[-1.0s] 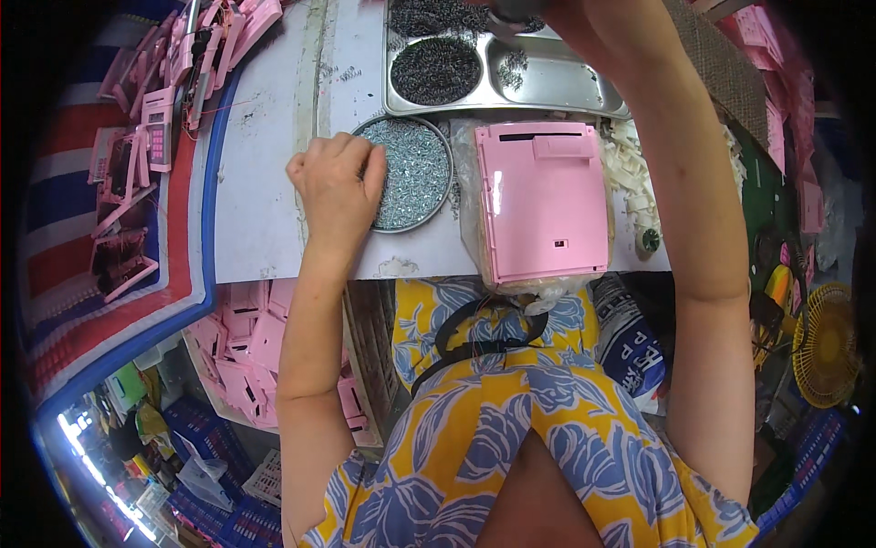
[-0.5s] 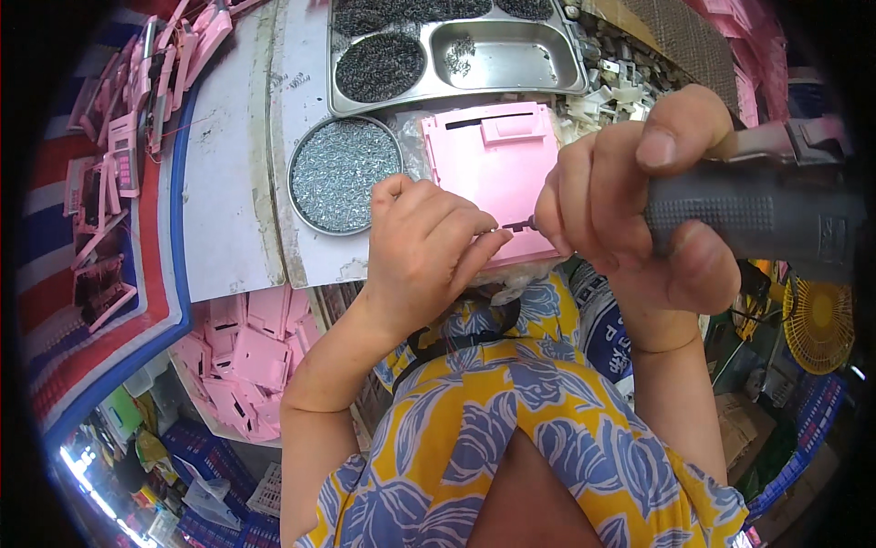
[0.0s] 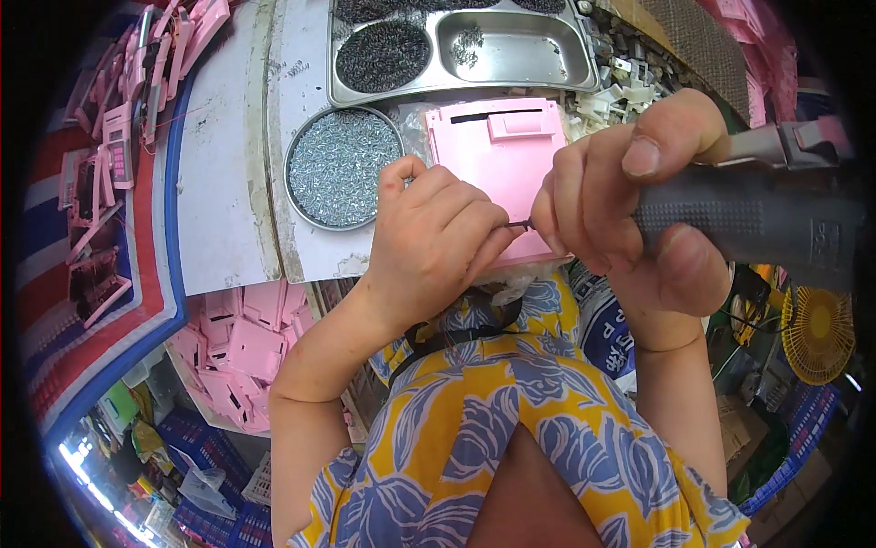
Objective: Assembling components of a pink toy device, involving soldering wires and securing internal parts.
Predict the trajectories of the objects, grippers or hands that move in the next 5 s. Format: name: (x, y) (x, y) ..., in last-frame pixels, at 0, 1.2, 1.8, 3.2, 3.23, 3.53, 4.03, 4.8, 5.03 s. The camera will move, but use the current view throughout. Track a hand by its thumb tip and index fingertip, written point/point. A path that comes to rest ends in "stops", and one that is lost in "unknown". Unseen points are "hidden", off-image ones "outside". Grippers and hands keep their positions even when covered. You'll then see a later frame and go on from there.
dark gray electric screwdriver: (723, 216) (717, 292) (769, 241) (766, 214) (762, 217) (748, 218) (745, 94) (726, 91) (653, 86)
left hand: (506, 232)/(494, 226) (536, 256)/(535, 247) (475, 184)/(464, 166) (505, 210)/(498, 196) (519, 218)/(512, 203) (522, 225)/(518, 214) (449, 173)/(447, 148) (499, 188)/(493, 166) (485, 195)/(476, 171)
right hand: (691, 244)/(622, 116) (625, 288)/(635, 243) (716, 228)/(702, 168) (758, 252)/(727, 152) (758, 266)/(725, 164) (731, 240)/(683, 152) (684, 78)/(661, 29) (759, 127)/outside (646, 121)/(566, 36)

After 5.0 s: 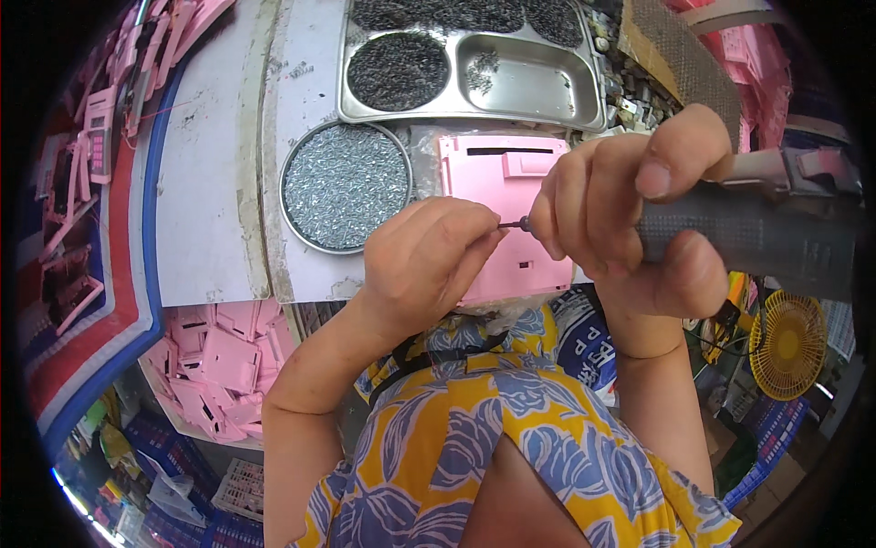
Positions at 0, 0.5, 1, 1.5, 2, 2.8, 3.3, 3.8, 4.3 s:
dark gray electric screwdriver: (723, 230) (611, 55) (628, 68) (635, 179) (628, 189) (593, 160) (662, 213) (633, 386) (612, 372)
left hand: (496, 235)/(496, 215) (368, 183)/(358, 181) (440, 203)/(427, 198) (458, 213)/(441, 209) (462, 219)/(441, 214) (376, 160)/(361, 167) (419, 236)/(411, 233) (461, 291)/(462, 280) (430, 278)/(463, 256)
right hand: (712, 261)/(658, 148) (499, 71)/(485, 51) (556, 72)/(488, 12) (637, 205)/(531, 100) (604, 210)/(525, 125) (415, 205)/(452, 174) (638, 226)/(552, 160) (600, 404)/(570, 308) (467, 365)/(491, 329)

